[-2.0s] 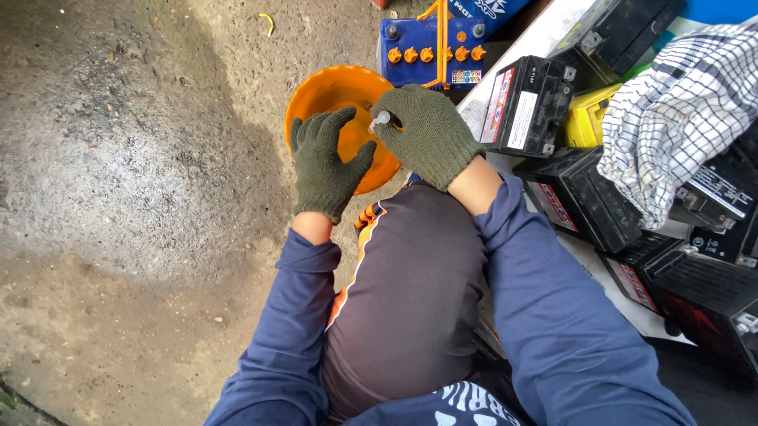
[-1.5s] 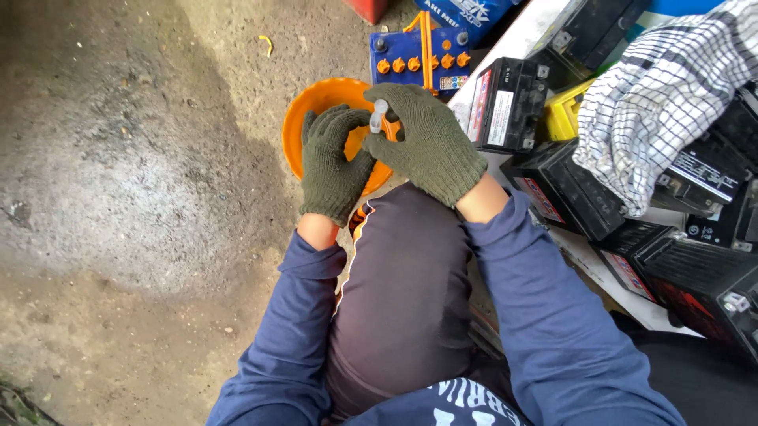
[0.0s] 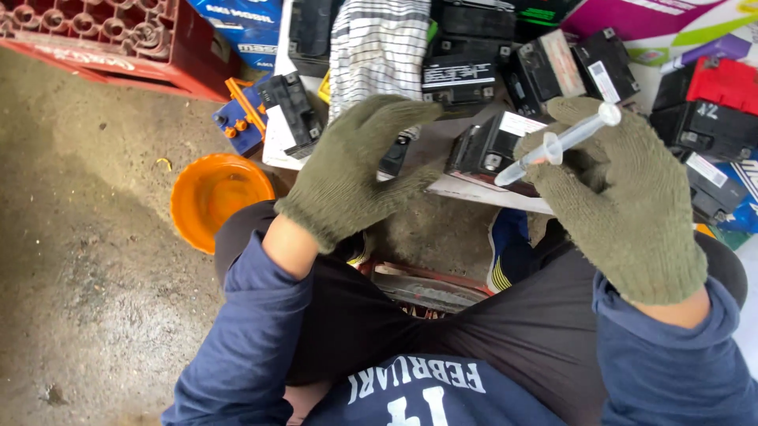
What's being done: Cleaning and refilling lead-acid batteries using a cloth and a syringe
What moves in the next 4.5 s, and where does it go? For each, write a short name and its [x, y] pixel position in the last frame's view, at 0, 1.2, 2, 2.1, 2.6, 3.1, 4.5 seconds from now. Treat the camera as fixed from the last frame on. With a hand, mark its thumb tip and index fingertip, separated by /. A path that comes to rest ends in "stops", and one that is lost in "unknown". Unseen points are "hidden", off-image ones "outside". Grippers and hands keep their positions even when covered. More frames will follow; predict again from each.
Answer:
clear plastic syringe: [557, 144] [632, 145] [588, 140] [579, 141] [569, 146] [584, 147] [572, 145]
left hand: [436, 174]/[437, 109] [524, 150]/[532, 127] [509, 153]/[521, 122] [510, 152]/[520, 122] [510, 152]/[520, 124] stops
right hand: [536, 163]/[559, 112] [601, 165]/[652, 124] [564, 152]/[653, 107] [559, 156]/[643, 114] [557, 164]/[625, 125] [564, 161]/[647, 123] [562, 160]/[618, 119]

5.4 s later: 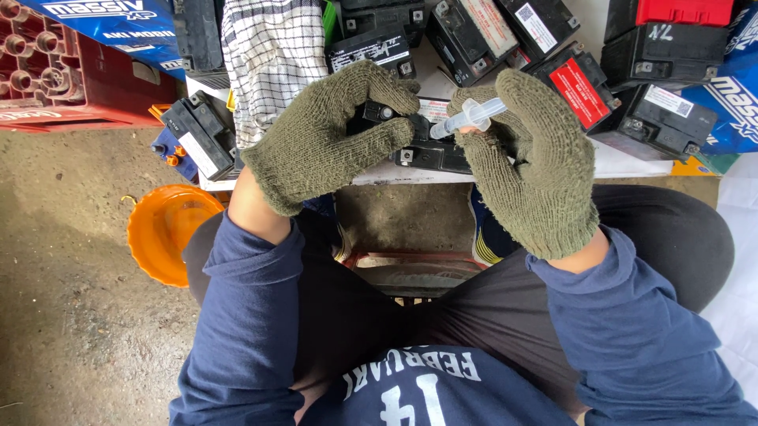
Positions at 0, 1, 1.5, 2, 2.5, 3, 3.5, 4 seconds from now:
clear plastic syringe: [471, 117] [492, 114] [544, 77] [543, 87] [560, 81] [547, 105] [566, 88] [558, 82]
left hand: [404, 140]/[407, 110] [407, 141]/[411, 108] [430, 145]/[432, 105] [439, 150]/[440, 103] [441, 151]/[441, 103] [442, 151]/[440, 107] [443, 156]/[443, 108] [436, 152]/[444, 107]
right hand: [470, 137]/[505, 84] [484, 130]/[535, 75] [522, 86]/[626, 5] [533, 108]/[623, 21] [538, 88]/[637, 8] [531, 123]/[603, 53] [555, 103]/[648, 18] [564, 95]/[591, 25]

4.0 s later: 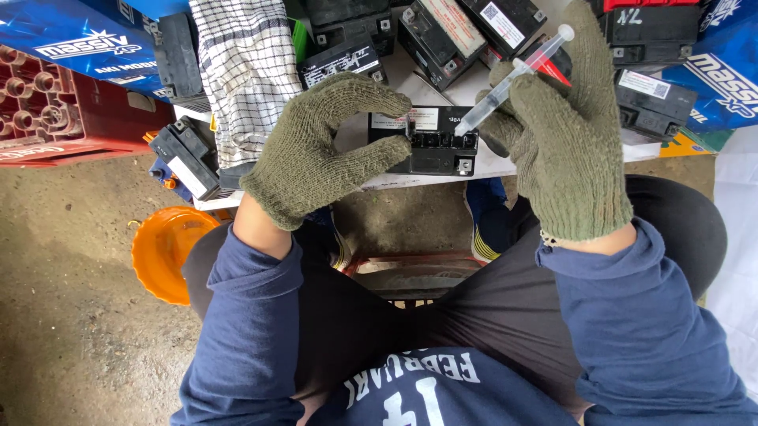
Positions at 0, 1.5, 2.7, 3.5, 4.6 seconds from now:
clear plastic syringe: [514, 78] hidden [458, 26] stops
left hand: [401, 155]/[403, 112] [320, 113]/[343, 65] [306, 78]/[303, 66] [299, 71]/[291, 68] [323, 157]/[329, 161]
right hand: [520, 90]/[538, 21] [453, 33]/[464, 8] [480, 44]/outside [470, 63]/[480, 9] [430, 147]/[436, 122]

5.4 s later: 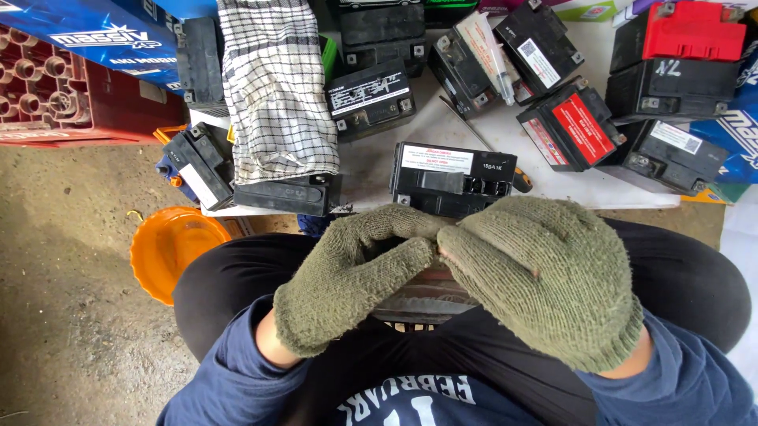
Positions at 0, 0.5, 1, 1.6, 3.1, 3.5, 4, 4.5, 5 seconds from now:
left hand: [424, 257]/[450, 236] [385, 224]/[399, 194] [391, 174]/[396, 149] [401, 172]/[405, 145] stops
right hand: [457, 262]/[448, 233] [532, 185]/[542, 173] [528, 204]/[521, 183] [525, 203]/[521, 184] [522, 203]/[523, 187] [520, 207]/[520, 185] [524, 219]/[515, 189] [523, 220]/[514, 184] [529, 213]/[517, 186]

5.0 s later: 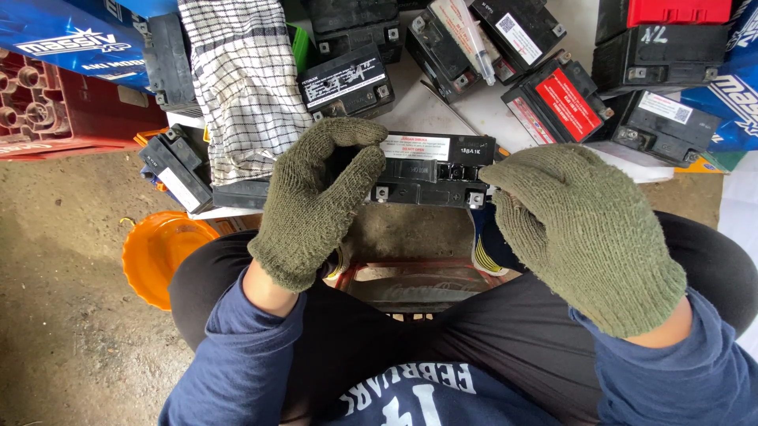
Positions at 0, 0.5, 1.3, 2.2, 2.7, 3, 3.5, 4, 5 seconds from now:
right hand: [505, 198]/[491, 171] [503, 209]/[487, 169] [511, 200]/[492, 173] [499, 200]/[499, 176] [492, 205]/[498, 181] [486, 197]/[500, 178] [481, 188]/[498, 175] [485, 185]/[498, 173] [485, 192]/[490, 175]

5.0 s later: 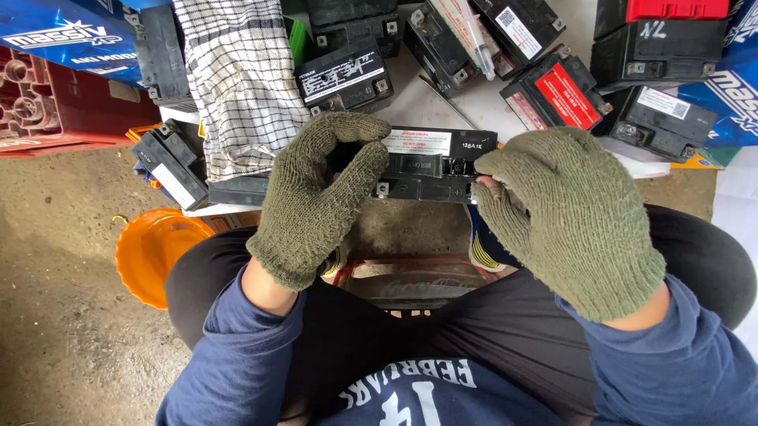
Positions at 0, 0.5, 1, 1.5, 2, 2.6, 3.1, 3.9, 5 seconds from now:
white checkered cloth: [238, 88] [238, 88] [238, 88] [238, 88] [238, 88] [238, 88] [253, 85] [194, 82] [231, 87]
left hand: [377, 158]/[379, 133] [378, 159]/[379, 134] [380, 160]/[382, 135] [381, 159]/[384, 136] [388, 169]/[386, 135] [376, 163]/[377, 129] [281, 106]/[235, 44] [129, 65]/outside [363, 163]/[311, 134]
right hand: [485, 187]/[491, 170] [497, 173]/[500, 164] [498, 182]/[495, 165] [502, 195]/[492, 169] [501, 195]/[496, 164] [500, 192]/[492, 163] [519, 169]/[519, 129] [530, 127]/[536, 80] [524, 131]/[519, 85]

